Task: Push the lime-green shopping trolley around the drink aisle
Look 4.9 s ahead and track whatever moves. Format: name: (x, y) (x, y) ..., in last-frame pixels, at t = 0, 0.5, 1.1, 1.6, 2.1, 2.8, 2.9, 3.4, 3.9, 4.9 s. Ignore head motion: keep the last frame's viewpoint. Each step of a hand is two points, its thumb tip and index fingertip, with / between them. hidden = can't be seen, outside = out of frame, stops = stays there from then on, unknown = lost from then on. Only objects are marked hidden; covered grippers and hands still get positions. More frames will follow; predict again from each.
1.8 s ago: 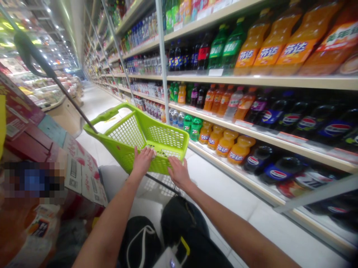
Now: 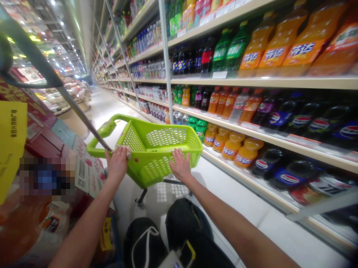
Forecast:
small white wiping cloth: (128, 153) (131, 151) (132, 150) (148, 152) (152, 152) (153, 152) (151, 149) (144, 151) (147, 151) (174, 149)
left hand: (126, 156)/(129, 148) (128, 154)/(131, 146) (129, 155)/(133, 146) (144, 156)/(148, 150) (149, 156)/(152, 150) (150, 155)/(154, 148) (150, 155)/(153, 147) (136, 157)/(138, 148) (137, 161)/(139, 150) (137, 162)/(137, 149)
right hand: (171, 160)/(172, 152) (168, 159)/(169, 150) (168, 161)/(168, 152) (169, 164)/(168, 154) (169, 164)/(168, 153) (162, 162)/(160, 151) (156, 159)/(152, 149) (148, 156)/(142, 150) (152, 158)/(145, 151) (177, 155)/(172, 149)

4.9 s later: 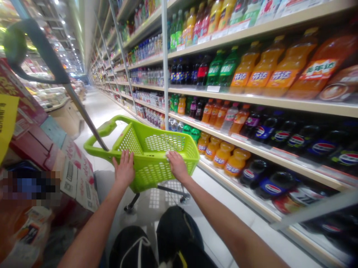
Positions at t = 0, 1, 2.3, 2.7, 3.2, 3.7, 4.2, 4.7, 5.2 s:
lime-green shopping trolley: (149, 153) (149, 153) (150, 156) (151, 156) (154, 159) (152, 159) (151, 161) stops
small white wiping cloth: (168, 155) (184, 153) (196, 153) (158, 155) (160, 157) (111, 122) (93, 128) stops
left hand: (131, 166)/(132, 153) (132, 166)/(133, 153) (130, 167)/(129, 152) (131, 169)/(131, 154) (132, 170)/(131, 155) (113, 163)/(109, 149) (109, 168)/(107, 151) unknown
right hand: (172, 161)/(167, 155) (187, 160)/(181, 154) (196, 160)/(192, 154) (164, 162)/(157, 156) (163, 161)/(158, 154) (121, 132)/(108, 122) (104, 137)/(92, 137) (103, 137)/(92, 135) (108, 139)/(97, 137)

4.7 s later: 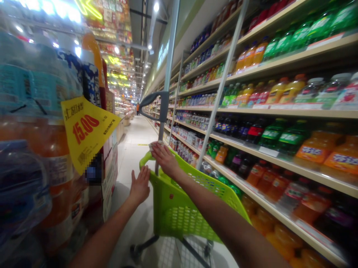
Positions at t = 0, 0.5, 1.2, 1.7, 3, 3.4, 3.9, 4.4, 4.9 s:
lime-green shopping trolley: (190, 199) (192, 201) (194, 199) (191, 197) (202, 224) stops
small white wiping cloth: (153, 147) (153, 147) (152, 175) (152, 205) (159, 232) (156, 224) (165, 225) (166, 224) hidden
right hand: (157, 157)/(150, 152) (159, 160)/(152, 155) (155, 187)/(150, 181) (153, 216)/(150, 211) (161, 222)/(155, 216) (162, 231)/(161, 227) (170, 228)/(165, 217) (170, 229)/(165, 225) (157, 252)/(153, 226)

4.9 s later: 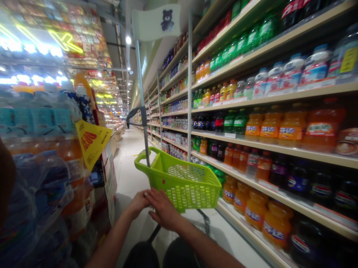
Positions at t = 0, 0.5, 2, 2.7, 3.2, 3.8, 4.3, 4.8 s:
small white wiping cloth: hidden hidden hidden (173, 184) (183, 188) (194, 193) (201, 191) (216, 191)
left hand: (153, 202)/(154, 196) (150, 202)/(151, 198) (153, 200)/(154, 189) (163, 199)/(165, 189) (171, 201)/(175, 191) (182, 199)/(186, 190) (193, 199)/(198, 189) (199, 201)/(205, 191)
right hand: (153, 210)/(147, 193) (153, 208)/(144, 204) (166, 194)/(160, 190) (175, 193)/(169, 189) (182, 200)/(177, 196) (195, 200)/(189, 194) (204, 197)/(198, 191) (220, 198)/(213, 187)

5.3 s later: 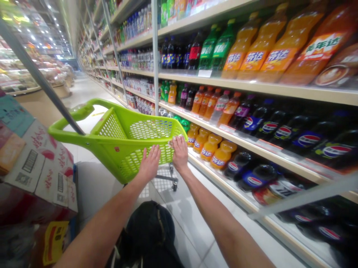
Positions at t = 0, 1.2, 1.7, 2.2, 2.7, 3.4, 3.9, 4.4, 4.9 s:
lime-green shopping trolley: (129, 140) (131, 139) (131, 141) (131, 141) (130, 143) (128, 145) (123, 147) (124, 148) (125, 151)
small white wiping cloth: (172, 143) (151, 148) (145, 162) (138, 153) (123, 144) (108, 145) (88, 146) (92, 154) (98, 144)
left hand: (155, 162)/(161, 150) (136, 166)/(142, 152) (129, 171)/(135, 158) (123, 168)/(127, 154) (110, 168)/(113, 152) (95, 173)/(99, 157) (86, 179)/(89, 161) (73, 164)/(70, 144) (66, 158)/(70, 137)
right hand: (177, 150)/(171, 141) (152, 159)/(145, 153) (147, 168)/(141, 163) (140, 162)/(133, 157) (126, 155)/(118, 149) (110, 156)/(103, 151) (93, 158)/(83, 153) (100, 157)/(90, 152) (106, 147)/(96, 142)

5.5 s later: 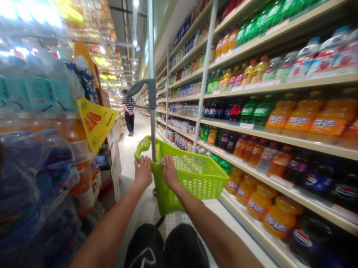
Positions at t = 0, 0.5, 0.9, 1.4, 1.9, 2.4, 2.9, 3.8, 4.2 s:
lime-green shopping trolley: (179, 173) (181, 179) (182, 181) (183, 183) (183, 182) stops
small white wiping cloth: (163, 162) (171, 167) (161, 168) (162, 172) (158, 167) (164, 167) (168, 170) (170, 172) (166, 172)
left hand: (148, 172)/(150, 158) (148, 174)/(149, 162) (146, 180)/(147, 162) (146, 183)/(149, 164) (146, 183)/(148, 165) (151, 182)/(153, 166) (151, 183)/(154, 166) (150, 181)/(154, 164) (147, 180)/(151, 164)
right hand: (167, 166)/(164, 156) (174, 172)/(168, 165) (167, 175)/(161, 164) (167, 177)/(161, 168) (160, 173)/(158, 163) (166, 173)/(164, 164) (170, 172)/(167, 165) (173, 174)/(169, 166) (170, 176)/(165, 166)

